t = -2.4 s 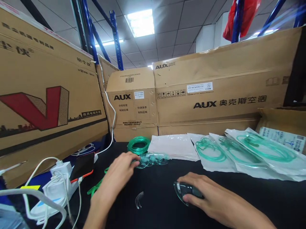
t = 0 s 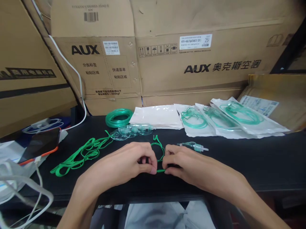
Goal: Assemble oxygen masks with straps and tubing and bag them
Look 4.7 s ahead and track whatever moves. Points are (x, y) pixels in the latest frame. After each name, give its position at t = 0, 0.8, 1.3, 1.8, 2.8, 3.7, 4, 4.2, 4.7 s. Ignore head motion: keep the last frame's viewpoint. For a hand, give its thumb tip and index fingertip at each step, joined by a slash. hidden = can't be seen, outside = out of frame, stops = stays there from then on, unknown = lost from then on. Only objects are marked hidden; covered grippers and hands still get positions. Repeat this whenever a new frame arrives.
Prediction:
clear green oxygen mask: (190, 148) (190, 150) (184, 133) (179, 135) (171, 134) (170, 138) (172, 143) (173, 144) (175, 138)
green elastic strap: (159, 155) (165, 154) (164, 154) (164, 154) (164, 163) (167, 157) (169, 155) (172, 154) (168, 160)
left hand: (150, 166)/(154, 175) (165, 153)/(170, 152) (167, 146)/(172, 146) (170, 147)/(173, 148) (177, 147)/(175, 156) (174, 139)/(177, 152) (176, 144)/(171, 159) (175, 146)/(170, 160) (171, 140)/(162, 157)
right hand: (168, 170)/(165, 173) (189, 151)/(186, 140) (183, 136)/(181, 127) (179, 141)/(176, 131) (176, 142)/(177, 144) (176, 138)/(178, 143) (185, 129)/(187, 135) (191, 121)/(192, 125) (172, 150)/(167, 131)

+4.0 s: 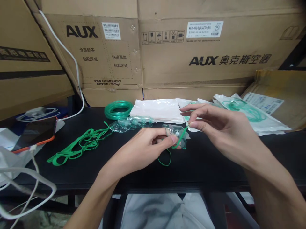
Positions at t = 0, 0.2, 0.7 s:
left hand: (179, 138)/(173, 152) (178, 139)/(172, 153) (175, 133)/(164, 149)
right hand: (191, 122)/(193, 128) (197, 114)/(199, 118) (175, 143)/(170, 124)

